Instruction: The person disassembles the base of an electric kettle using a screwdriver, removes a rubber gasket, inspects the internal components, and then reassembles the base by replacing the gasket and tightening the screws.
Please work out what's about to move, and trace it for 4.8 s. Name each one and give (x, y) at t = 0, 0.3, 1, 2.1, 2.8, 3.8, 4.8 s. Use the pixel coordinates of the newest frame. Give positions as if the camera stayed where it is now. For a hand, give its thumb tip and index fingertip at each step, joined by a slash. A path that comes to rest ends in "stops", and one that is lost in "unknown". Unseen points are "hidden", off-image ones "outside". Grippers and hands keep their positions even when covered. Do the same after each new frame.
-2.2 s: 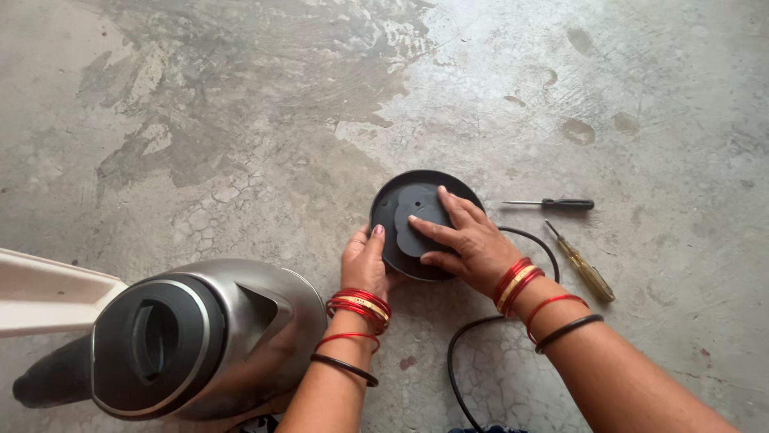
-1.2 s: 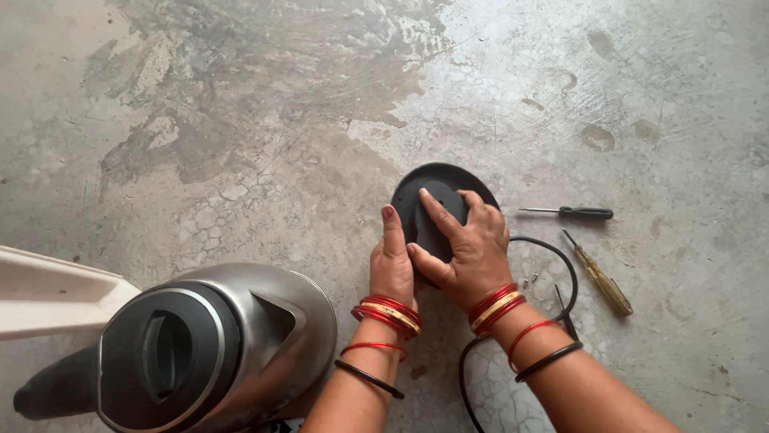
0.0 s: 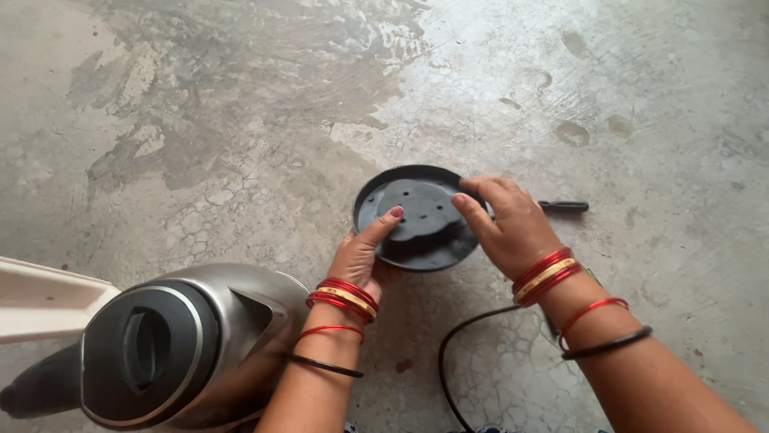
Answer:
round black kettle base: (419, 218) (415, 217) (423, 209) (429, 233) (433, 242) (429, 231) (433, 236)
black scalloped cover plate: (415, 209) (413, 208) (422, 203) (430, 224) (437, 234) (439, 225) (436, 231)
left hand: (394, 212)/(394, 207) (390, 210)/(392, 205) (412, 217)/(400, 197) (414, 247)/(389, 209) (412, 259)/(416, 227) (395, 224)/(409, 223) (402, 224)/(399, 211)
right hand: (452, 203)/(463, 177) (460, 232)/(469, 225) (465, 216)/(487, 181) (455, 247)/(498, 169) (436, 268)/(419, 203) (427, 274)/(406, 202) (426, 270)/(406, 208)

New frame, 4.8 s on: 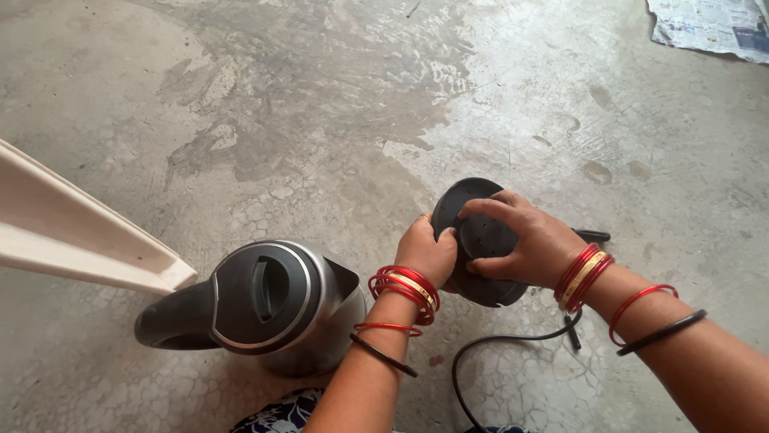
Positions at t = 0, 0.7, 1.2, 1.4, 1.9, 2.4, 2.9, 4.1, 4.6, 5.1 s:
round black kettle base: (479, 242) (471, 239) (471, 240) (462, 245) stops
black scalloped cover plate: (487, 236) (474, 231) (474, 238) (468, 241) stops
yellow tester screwdriver: (586, 255) (586, 255) (586, 255) (589, 256) (588, 227) (577, 235) (537, 202) (508, 202) (506, 203) (502, 200)
left hand: (451, 229)/(446, 219) (465, 233)/(447, 216) (462, 247)/(447, 227) (456, 250)/(440, 231) stops
right hand: (475, 268)/(462, 213) (487, 237)/(499, 194) (585, 256)/(593, 231) (583, 261)/(600, 254) (564, 245)/(560, 234) (557, 248)/(557, 240) (512, 220)/(514, 219) (498, 213)/(505, 221) stops

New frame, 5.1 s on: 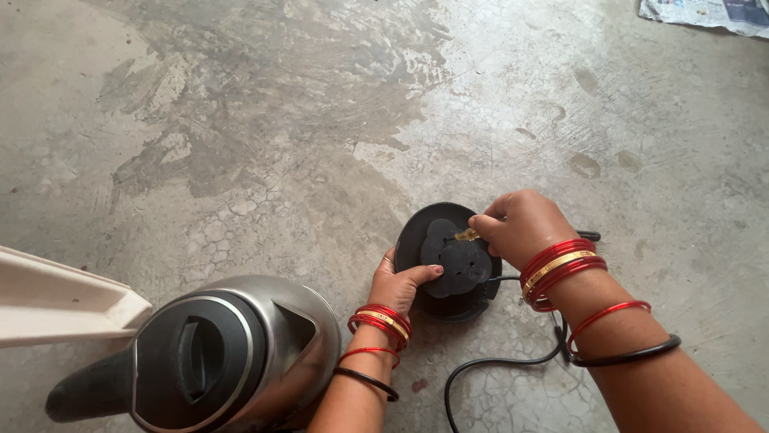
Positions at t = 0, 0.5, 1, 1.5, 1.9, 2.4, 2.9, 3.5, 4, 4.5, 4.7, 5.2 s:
yellow tester screwdriver: (478, 231) (468, 231) (470, 225) (481, 212) (464, 211) (475, 210) (473, 209) (470, 215) (477, 213) (479, 211) (478, 214) (479, 223)
right hand: (477, 222)/(485, 230) (465, 230)/(470, 228) (463, 209)/(479, 195) (473, 196)/(487, 173) (460, 202)/(471, 171) (474, 193)/(485, 169) (472, 200)/(485, 177) (470, 200)/(480, 180) (491, 199)/(495, 173) (489, 199)/(497, 169) (476, 206)/(490, 180) (468, 200)/(486, 186)

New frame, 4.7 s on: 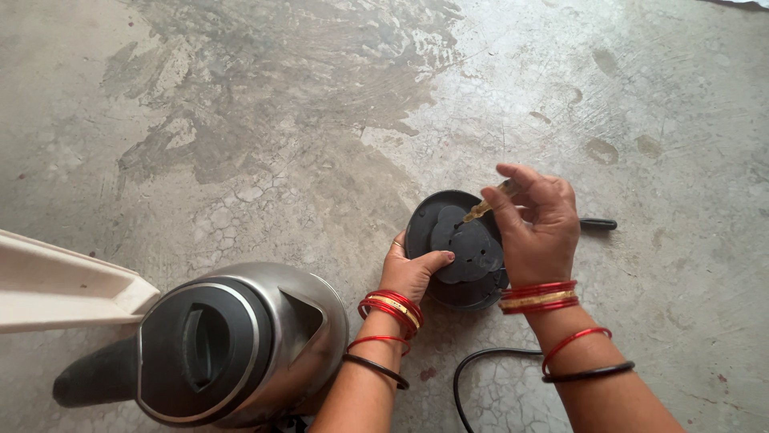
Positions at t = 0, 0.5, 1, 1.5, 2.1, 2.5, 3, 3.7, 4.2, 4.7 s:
yellow tester screwdriver: (488, 203) (489, 213) (492, 198) (497, 207) (501, 201) (503, 202) (499, 201) (501, 195) (493, 195) (500, 195)
right hand: (486, 195)/(501, 168) (478, 189)/(497, 174) (498, 180)/(517, 152) (489, 184)/(510, 155) (509, 181)/(528, 156) (508, 183)/(523, 162) (504, 183)/(514, 157) (517, 181)/(520, 149) (500, 186)/(504, 152) (512, 181)/(519, 145)

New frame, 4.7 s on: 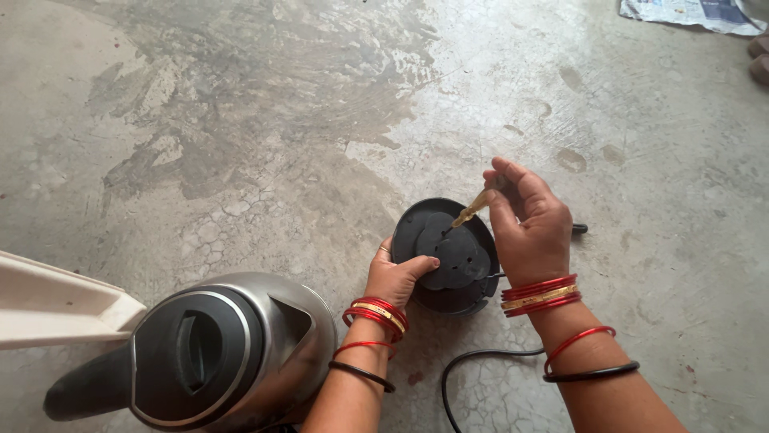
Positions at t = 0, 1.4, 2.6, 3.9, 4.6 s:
round black kettle base: (446, 256) (507, 341) (460, 315) (438, 324) (440, 322)
black scalloped cover plate: (453, 253) (527, 344) (472, 312) (532, 293) (477, 249)
yellow tester screwdriver: (478, 202) (706, 307) (605, 323) stops
left hand: (434, 260)/(417, 228) (514, 369)/(450, 324) (455, 320)/(429, 298) (419, 326)/(404, 309) (419, 325)/(405, 309)
right hand: (489, 189)/(495, 156) outside/(760, 320) (498, 353)/(516, 279) (569, 266)/(528, 281) (539, 277)/(521, 267)

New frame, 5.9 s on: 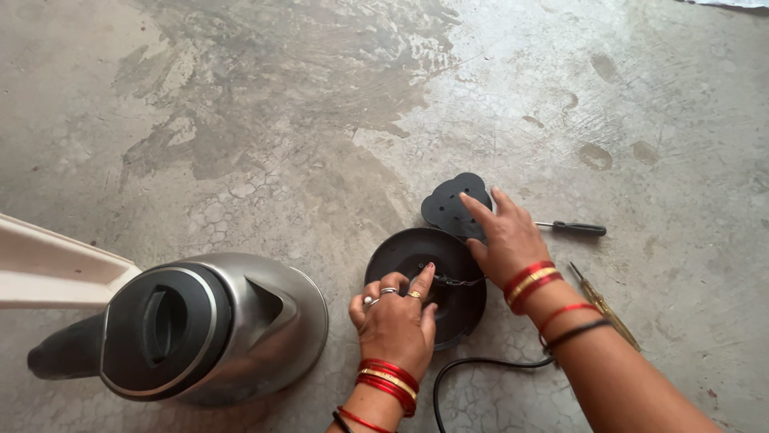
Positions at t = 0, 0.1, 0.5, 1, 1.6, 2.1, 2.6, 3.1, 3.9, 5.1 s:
black scalloped cover plate: (458, 206) (454, 204) (450, 194) (511, 231) (458, 241) (453, 254) (449, 254) (445, 261) (419, 256) (417, 255)
black power cord: (457, 362) (457, 362) (457, 362) (451, 363) (454, 360) (455, 355) (454, 353) (451, 353) (448, 355) (451, 344)
small round black connector: (429, 277) (428, 278) (430, 286) (455, 269) (452, 253) (451, 261) (446, 273) (444, 275) (416, 252) (414, 252)
left hand: (430, 309)/(431, 269) (430, 310)/(431, 270) (436, 302)/(427, 287) (466, 285)/(453, 251) (455, 274)/(445, 236) (455, 280)/(448, 243) (441, 264)/(391, 208) (449, 274)/(431, 236) (412, 246)/(399, 245) (411, 246)/(392, 228)
right hand: (471, 243)/(464, 194) (470, 242)/(453, 189) (465, 220)/(456, 190) (545, 253)/(524, 239) (488, 259)/(473, 240) (476, 270)/(464, 244) (473, 272)/(460, 239) (466, 276)/(454, 244) (465, 280)/(460, 274) (462, 275)/(462, 236)

